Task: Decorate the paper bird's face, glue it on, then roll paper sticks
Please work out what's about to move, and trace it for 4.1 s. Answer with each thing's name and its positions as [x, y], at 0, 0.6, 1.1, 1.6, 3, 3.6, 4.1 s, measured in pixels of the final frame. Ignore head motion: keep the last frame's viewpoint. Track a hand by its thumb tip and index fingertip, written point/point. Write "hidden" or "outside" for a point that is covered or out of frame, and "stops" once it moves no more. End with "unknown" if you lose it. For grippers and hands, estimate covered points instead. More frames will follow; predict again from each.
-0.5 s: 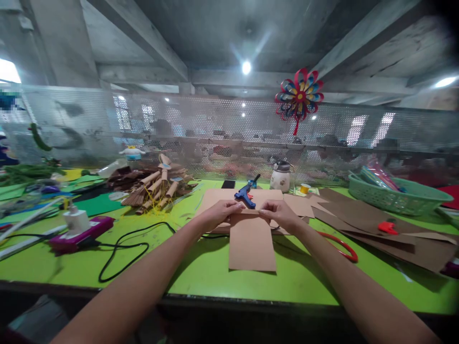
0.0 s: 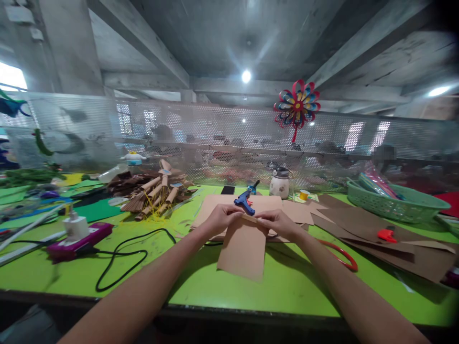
tan paper sheet: [243, 247] [240, 249] [239, 252] [237, 250] [243, 210] [237, 212] [248, 219]
left hand: [243, 213]/[245, 215] [243, 214]/[245, 214] [241, 209]/[232, 221] [241, 212]/[239, 219] [251, 213]/[247, 217] [247, 208]/[244, 209] [249, 216]/[253, 215]
right hand: [259, 221]/[253, 221] [256, 226]/[254, 231] [254, 228]/[251, 234] [255, 227]/[251, 230] [245, 228]/[246, 226] [246, 233]/[242, 213] [258, 216]/[255, 199]

